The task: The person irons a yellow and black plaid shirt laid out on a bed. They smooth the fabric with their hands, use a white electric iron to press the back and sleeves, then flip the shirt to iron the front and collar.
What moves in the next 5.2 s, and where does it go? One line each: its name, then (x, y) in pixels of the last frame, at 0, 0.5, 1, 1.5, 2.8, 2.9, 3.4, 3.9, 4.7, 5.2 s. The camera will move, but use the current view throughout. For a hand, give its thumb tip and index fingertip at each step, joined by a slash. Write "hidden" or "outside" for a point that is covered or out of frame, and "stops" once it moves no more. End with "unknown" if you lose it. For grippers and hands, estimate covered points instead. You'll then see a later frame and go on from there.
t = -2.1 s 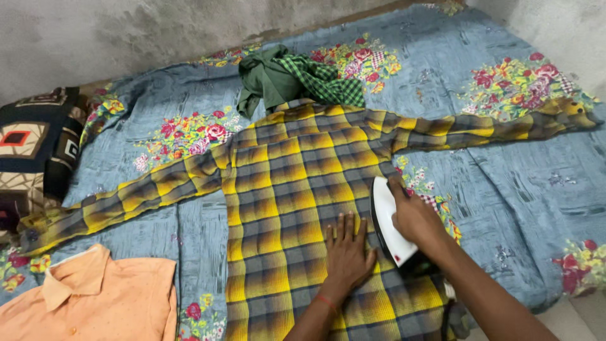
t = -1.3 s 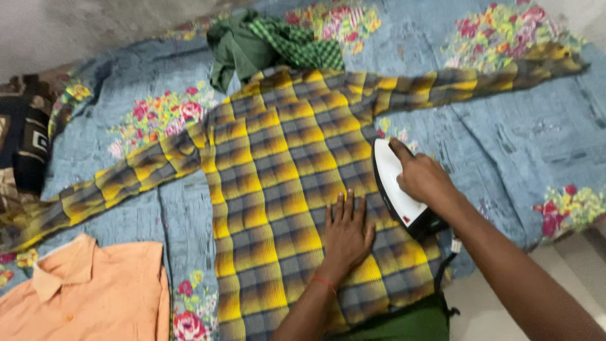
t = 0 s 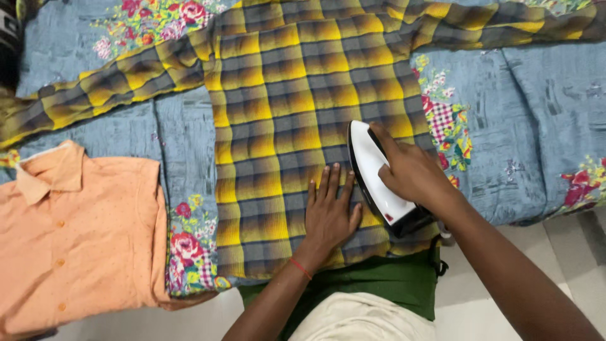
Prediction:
white and black electric iron: (383, 179) (356, 209) (339, 239) (312, 244) (238, 264) (234, 256) (280, 228) (307, 204) (389, 207) (424, 200)
left hand: (358, 205)/(350, 172) (332, 223)/(320, 194) (305, 230)/(295, 204) (274, 230)/(255, 203) (206, 252)/(188, 232) (202, 253)/(185, 235) (234, 206)/(214, 186) (281, 200)/(266, 172) (344, 206)/(331, 175) (389, 216)/(377, 177)
right hand: (386, 169)/(379, 121) (356, 204)/(345, 156) (337, 231)/(321, 182) (315, 249)/(296, 200) (239, 270)/(209, 225) (231, 260)/(204, 217) (284, 225)/(261, 185) (304, 195)/(285, 153) (393, 199)/(382, 150) (432, 192)/(428, 144)

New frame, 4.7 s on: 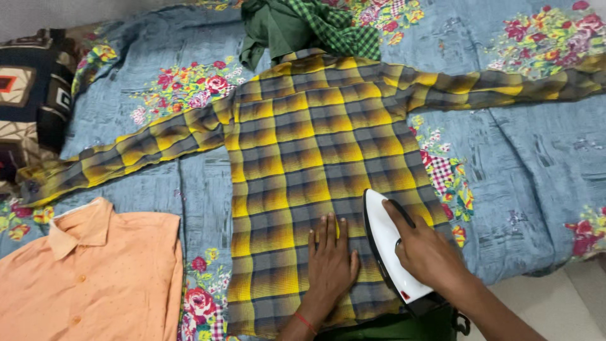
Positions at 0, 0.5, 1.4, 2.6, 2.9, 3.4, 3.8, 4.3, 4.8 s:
white and black electric iron: (398, 250) (431, 242) (395, 164) (316, 165) (293, 191) (264, 182) (252, 169) (247, 126) (242, 125)
left hand: (354, 250)/(341, 220) (399, 259)/(384, 221) (369, 181)/(355, 155) (289, 184)/(273, 162) (265, 201)/(245, 182) (252, 201)/(232, 182) (253, 199)/(236, 179) (208, 133)/(194, 119) (179, 142)/(157, 130)
right hand: (400, 242)/(386, 195) (438, 235)/(429, 189) (394, 153)/(392, 116) (309, 157)/(298, 124) (290, 184)/(267, 150) (263, 175)/(238, 143) (249, 160)/(235, 127) (241, 115)/(229, 85) (234, 113)/(224, 86)

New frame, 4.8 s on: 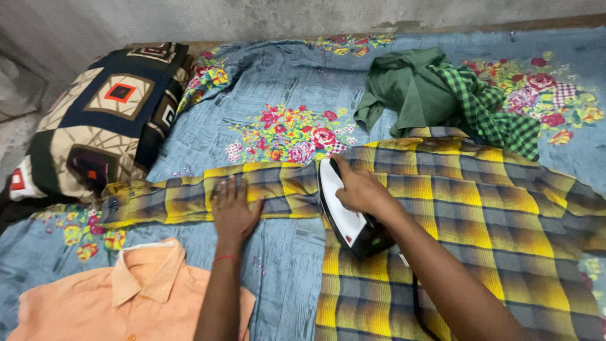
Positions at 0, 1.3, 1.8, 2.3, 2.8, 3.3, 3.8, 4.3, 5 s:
white and black electric iron: (347, 207) (281, 184) (251, 184) (212, 197) (189, 211) (155, 206) (174, 198) (208, 186) (261, 187)
left hand: (262, 197)/(243, 177) (187, 193)/(180, 182) (213, 195)/(204, 174) (173, 201)/(161, 183) (144, 206)/(134, 198) (122, 208)/(115, 192) (147, 205)/(124, 187) (169, 201)/(140, 188) (235, 193)/(227, 176)
right hand: (343, 192)/(336, 153) (273, 170)/(271, 134) (242, 168)/(238, 135) (199, 182)/(191, 148) (174, 202)/(156, 165) (143, 196)/(121, 163) (163, 187)/(138, 161) (200, 174)/(175, 148) (258, 178)/(234, 148)

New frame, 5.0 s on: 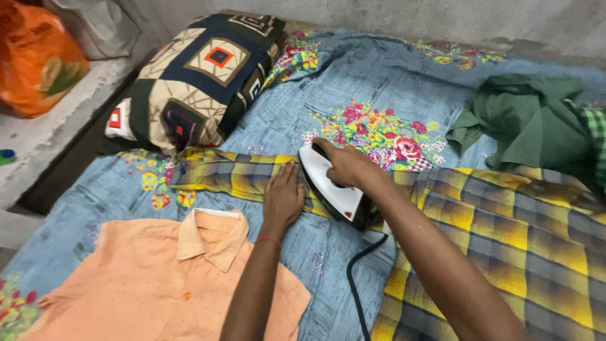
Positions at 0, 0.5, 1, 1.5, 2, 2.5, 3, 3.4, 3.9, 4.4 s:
white and black electric iron: (335, 186) (391, 207) (460, 226) (451, 226) (491, 217) (550, 250) (564, 217) outside outside outside
left hand: (301, 185)/(296, 165) (293, 190)/(283, 165) (368, 201)/(351, 175) (413, 212)/(403, 179) (431, 233)/(417, 200) (423, 230)/(420, 195) (509, 203)/(509, 170) (517, 207)/(507, 172) (517, 208)/(508, 173) (572, 261)/(573, 230)
right hand: (334, 176)/(316, 139) (388, 194)/(364, 158) (464, 216)/(437, 174) (451, 209)/(436, 168) (497, 195)/(495, 155) (552, 239)/(559, 188) (573, 195)/(577, 154) outside outside outside

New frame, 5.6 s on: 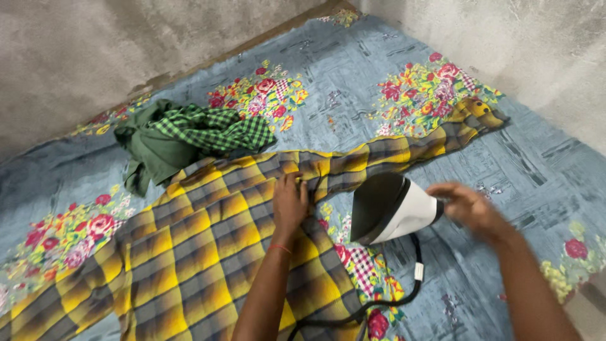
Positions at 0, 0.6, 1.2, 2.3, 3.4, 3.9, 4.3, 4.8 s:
white and black electric iron: (390, 207) (390, 207) (390, 207) (354, 194) (405, 145) (437, 150) (470, 153) (493, 146)
yellow and black plaid shirt: (237, 278) (236, 244) (236, 240) (246, 308) stops
left hand: (304, 182)/(299, 173) (301, 158)/(292, 154) (317, 155)/(312, 151) (294, 194)/(286, 178) (359, 179)/(352, 152) (388, 174)/(376, 148) (389, 173)/(376, 144) (375, 203)/(369, 178)
right hand: (448, 204)/(438, 188) (487, 122)/(503, 124) (471, 120)/(476, 127) (369, 191)/(379, 182) (409, 141)/(417, 114) (440, 147)/(450, 118) (475, 147)/(487, 118) (491, 143)/(507, 116)

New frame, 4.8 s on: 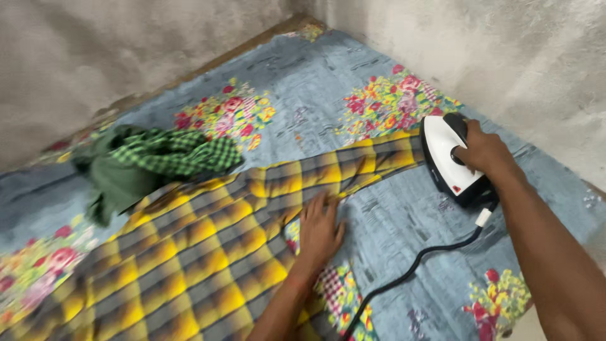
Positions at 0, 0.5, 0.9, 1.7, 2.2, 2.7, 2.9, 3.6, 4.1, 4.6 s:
white and black electric iron: (455, 160) (354, 212) outside outside outside outside outside outside outside (250, 319)
left hand: (345, 222)/(337, 198) outside outside outside/(270, 340) outside outside outside outside outside outside/(190, 337)
right hand: (457, 154)/(471, 125) (363, 211)/(367, 179) outside/(270, 335) outside/(333, 293) outside/(253, 321) outside outside outside outside (239, 311)/(222, 272)

